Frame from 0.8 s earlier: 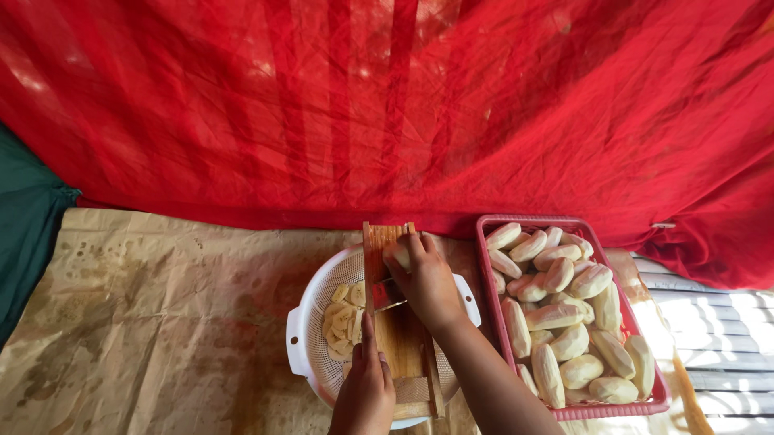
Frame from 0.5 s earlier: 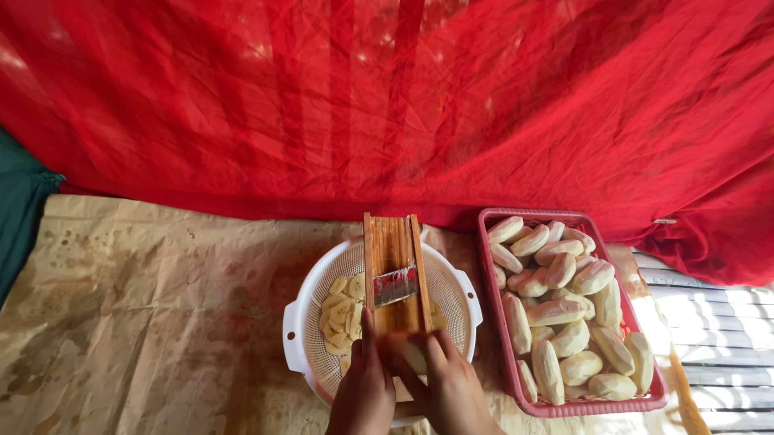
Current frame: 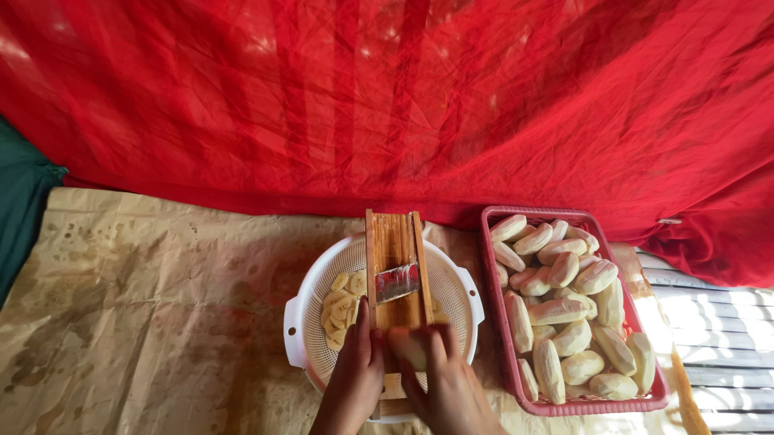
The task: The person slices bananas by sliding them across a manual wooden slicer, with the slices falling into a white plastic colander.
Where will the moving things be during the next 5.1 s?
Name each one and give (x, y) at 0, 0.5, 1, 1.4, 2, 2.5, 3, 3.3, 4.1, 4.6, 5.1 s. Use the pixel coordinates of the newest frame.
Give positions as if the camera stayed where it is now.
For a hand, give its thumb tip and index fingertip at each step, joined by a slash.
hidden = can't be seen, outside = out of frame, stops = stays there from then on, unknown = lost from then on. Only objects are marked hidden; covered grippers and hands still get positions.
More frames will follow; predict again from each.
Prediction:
peeled banana piece: (409, 349) (395, 296) (393, 254) (391, 268) (389, 259) (392, 291) (404, 343) (391, 252) (407, 351) (394, 318) (392, 265)
right hand: (406, 365)/(419, 327) (389, 312)/(411, 283) (388, 267)/(403, 246) (386, 278)/(399, 255) (386, 270)/(398, 243) (390, 307)/(402, 272) (399, 358)/(397, 319) (389, 267)/(397, 244) (399, 361)/(396, 322) (389, 339)/(399, 299) (388, 279)/(399, 254)

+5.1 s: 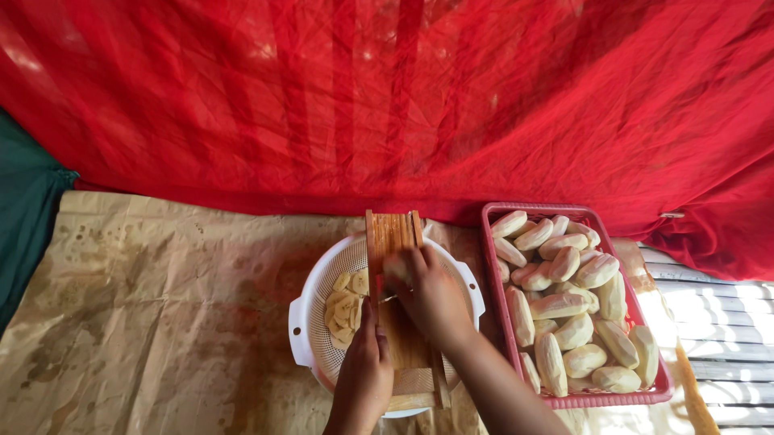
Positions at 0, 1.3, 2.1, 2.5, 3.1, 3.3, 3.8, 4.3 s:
peeled banana piece: (397, 268) (397, 323) (404, 302) (411, 336) (405, 345) (395, 281) (422, 347) (447, 348)
left hand: (382, 333)/(365, 300) (382, 331)/(368, 297) (383, 333)/(369, 302) (382, 335)/(368, 303) (382, 333)/(367, 301) (383, 336)/(372, 302) (385, 332)/(367, 303) (394, 319)/(394, 312)
right hand: (393, 282)/(403, 257) (401, 351)/(392, 313) (398, 333)/(408, 291) (415, 359)/(410, 321) (408, 361)/(407, 323) (398, 301)/(393, 267) (425, 369)/(434, 337) (448, 365)/(464, 334)

